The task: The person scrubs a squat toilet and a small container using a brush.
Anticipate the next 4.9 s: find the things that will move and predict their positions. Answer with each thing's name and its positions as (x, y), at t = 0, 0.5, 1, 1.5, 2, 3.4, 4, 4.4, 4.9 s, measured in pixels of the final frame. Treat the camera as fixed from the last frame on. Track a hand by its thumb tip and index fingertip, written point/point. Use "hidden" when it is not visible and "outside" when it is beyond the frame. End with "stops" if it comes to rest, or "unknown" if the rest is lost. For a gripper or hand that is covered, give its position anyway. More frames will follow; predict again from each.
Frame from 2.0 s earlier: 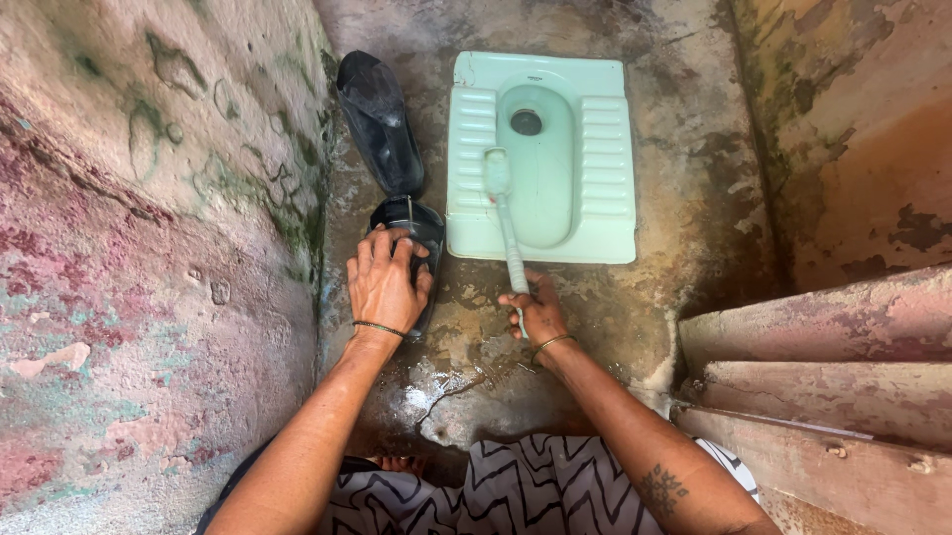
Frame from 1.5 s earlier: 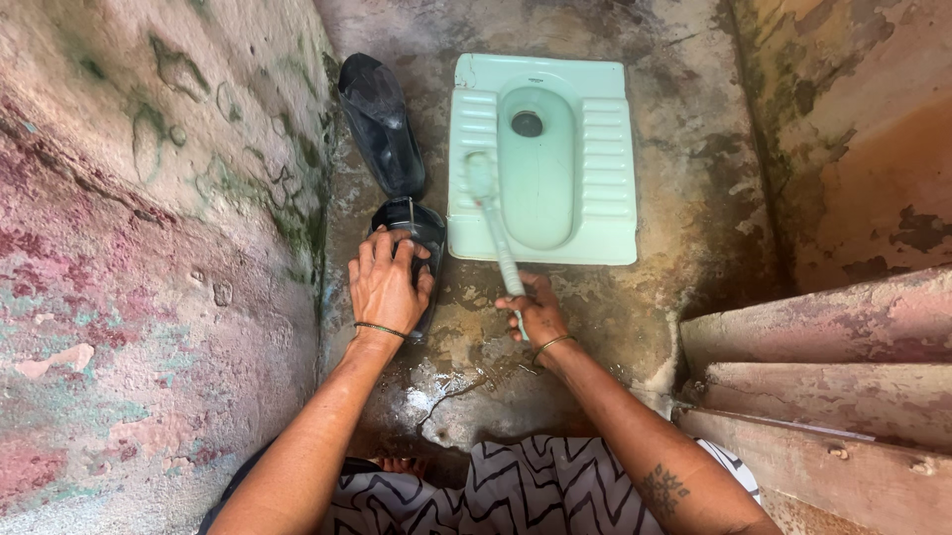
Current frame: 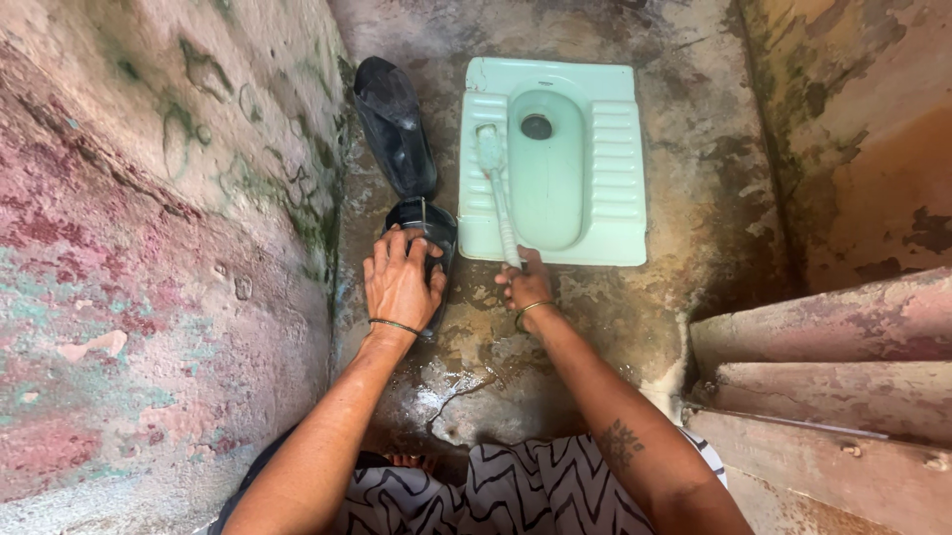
pale green toilet brush: (501, 208) (490, 212) (482, 212) (504, 199) (476, 196) (513, 190) (506, 165) (478, 168) (494, 149)
right hand: (507, 266)/(516, 249) (495, 277)/(501, 261) (494, 284)/(501, 263) (515, 255)/(521, 238) (496, 259)/(503, 238) (517, 248)/(525, 229) (511, 227)/(519, 208) (492, 228)/(500, 210) (498, 205)/(505, 187)

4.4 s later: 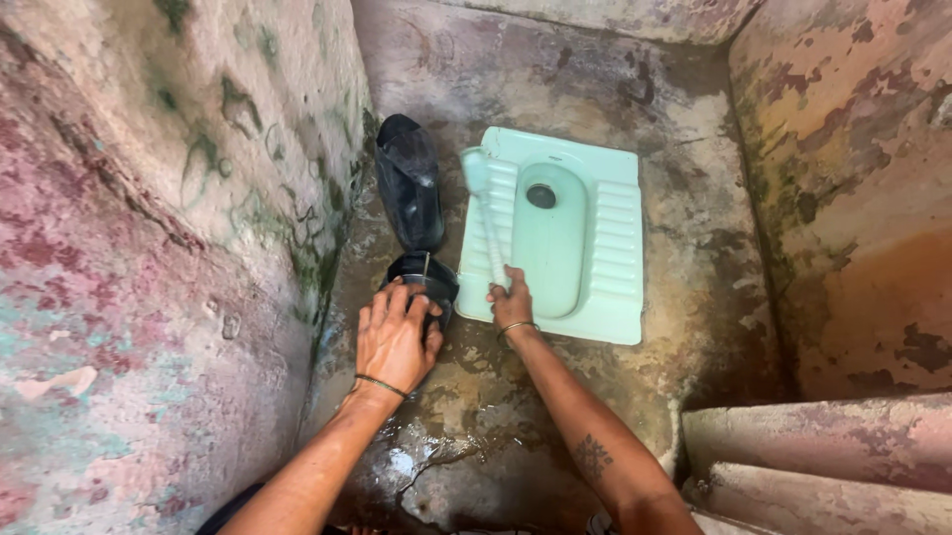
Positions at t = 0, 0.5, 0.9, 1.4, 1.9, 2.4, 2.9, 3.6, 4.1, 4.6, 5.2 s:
pale green toilet brush: (488, 224) (505, 209) (514, 195) (491, 194) (524, 201) (499, 197) (500, 198) (489, 198) (490, 209) (507, 226) (510, 223)
right hand: (494, 285)/(503, 267) (502, 263)/(511, 246) (510, 255)/(520, 239) (499, 252)/(508, 236) (515, 251)/(527, 239) (501, 252)/(512, 236) (500, 253)/(509, 237) (496, 257)/(504, 241) (486, 268)/(498, 249) (498, 278)/(510, 265) (501, 275)/(514, 261)

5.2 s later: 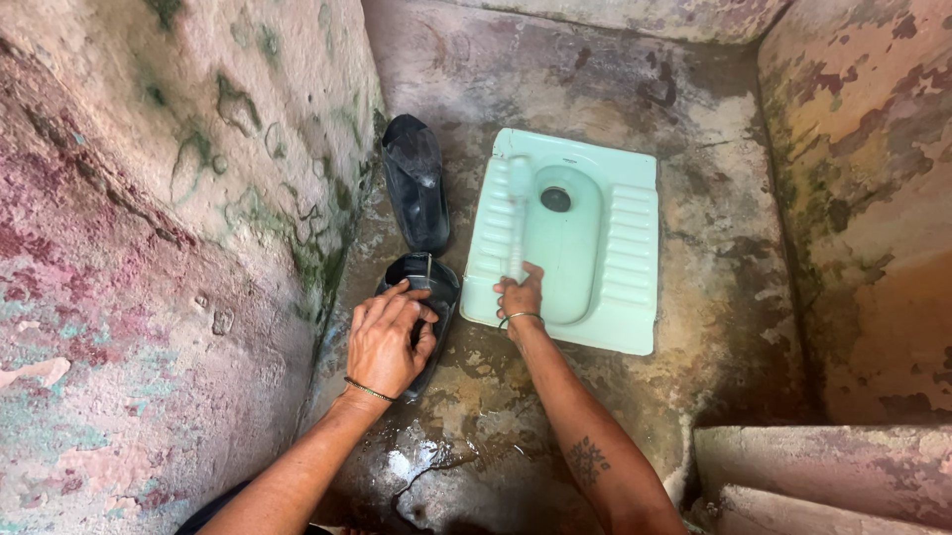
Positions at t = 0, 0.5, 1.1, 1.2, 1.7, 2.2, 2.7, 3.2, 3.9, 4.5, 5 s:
pale green toilet brush: (518, 227) (523, 233) (518, 230) (495, 232) (519, 247) (492, 242) (481, 239) (471, 252) (487, 271) (498, 299) (511, 346)
right hand: (507, 280)/(521, 266) (505, 290)/(521, 272) (500, 287)/(516, 268) (488, 293)/(502, 273) (495, 304)/(515, 286) (483, 310)/(499, 290) (478, 312)/(489, 289) (471, 328)/(481, 303) (491, 348)/(503, 320) (497, 374)/(508, 347) (501, 417)/(512, 397)

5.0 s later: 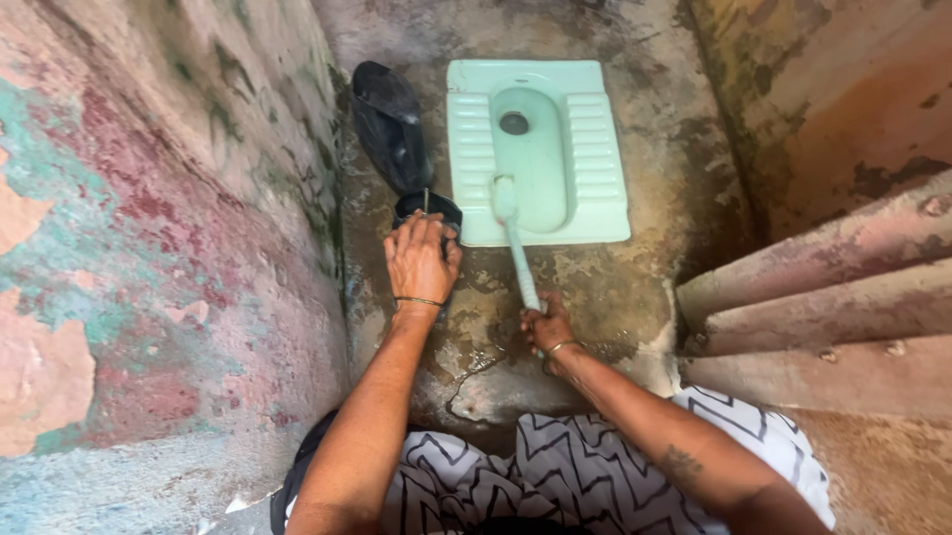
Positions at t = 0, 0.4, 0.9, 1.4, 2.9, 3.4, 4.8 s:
pale green toilet brush: (518, 256) (578, 270) (607, 245) (645, 228) (634, 220) (637, 219) (619, 225)
right hand: (525, 315)/(529, 298) (605, 312)/(600, 293) (622, 278)/(627, 268) (654, 264)/(663, 255) (639, 268)/(652, 249) (640, 269)/(652, 249) (637, 272)/(644, 242)

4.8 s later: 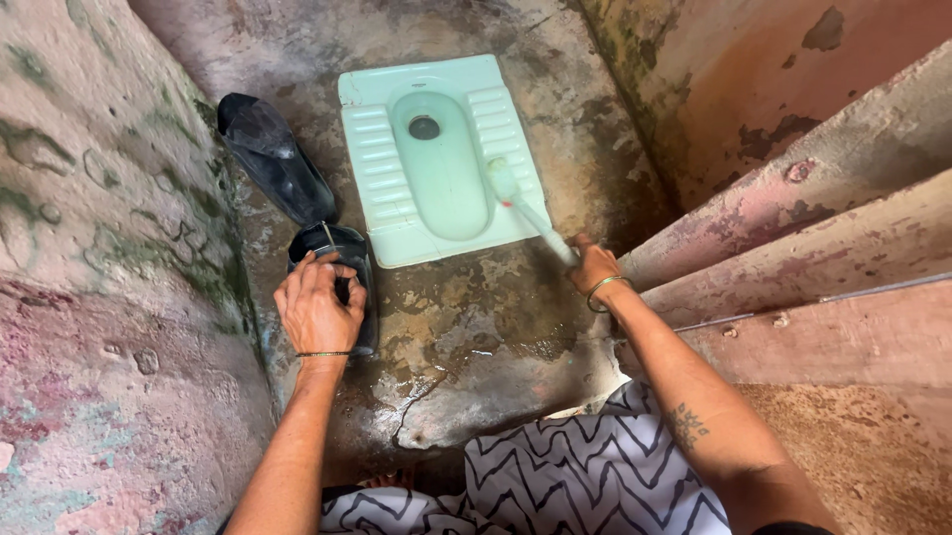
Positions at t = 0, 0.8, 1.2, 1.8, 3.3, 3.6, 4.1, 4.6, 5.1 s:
pale green toilet brush: (541, 227) (432, 289) (425, 281) (435, 284) (550, 249) (556, 247) (448, 287) (438, 296) (427, 293)
left hand: (352, 285)/(348, 275) (349, 282)/(345, 273) (348, 282)/(344, 274) (350, 283)/(345, 275) (362, 293)/(343, 264) (361, 299)/(324, 257) (352, 293)/(325, 255) (351, 295)/(333, 257) (352, 297)/(334, 261)
right hand: (566, 272)/(569, 241) (478, 335)/(464, 308) (459, 333)/(454, 308) (468, 331)/(466, 306) (549, 284)/(561, 263) (551, 276)/(563, 256) (478, 329)/(477, 307) (471, 342)/(467, 318) (460, 337)/(458, 316)

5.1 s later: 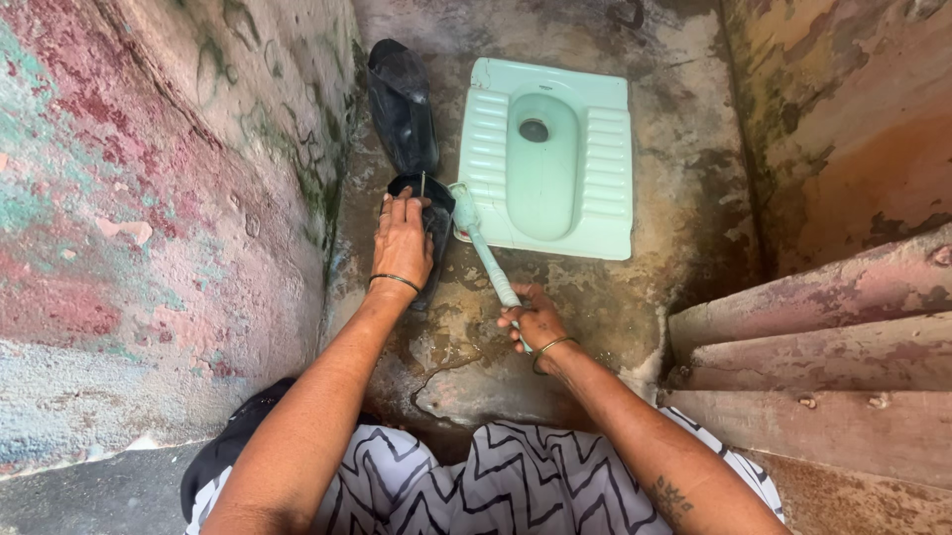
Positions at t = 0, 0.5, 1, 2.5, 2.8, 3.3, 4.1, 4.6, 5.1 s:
pale green toilet brush: (489, 262) (493, 254) (499, 232) (508, 233) (498, 232) (499, 232) (488, 239) (503, 236) (513, 232)
right hand: (506, 312)/(510, 294) (509, 299)/(512, 279) (504, 279)/(510, 259) (507, 281)/(514, 261) (503, 281)/(509, 261) (505, 282)/(509, 260) (496, 289)/(501, 270) (508, 285)/(514, 265) (515, 282)/(521, 261)

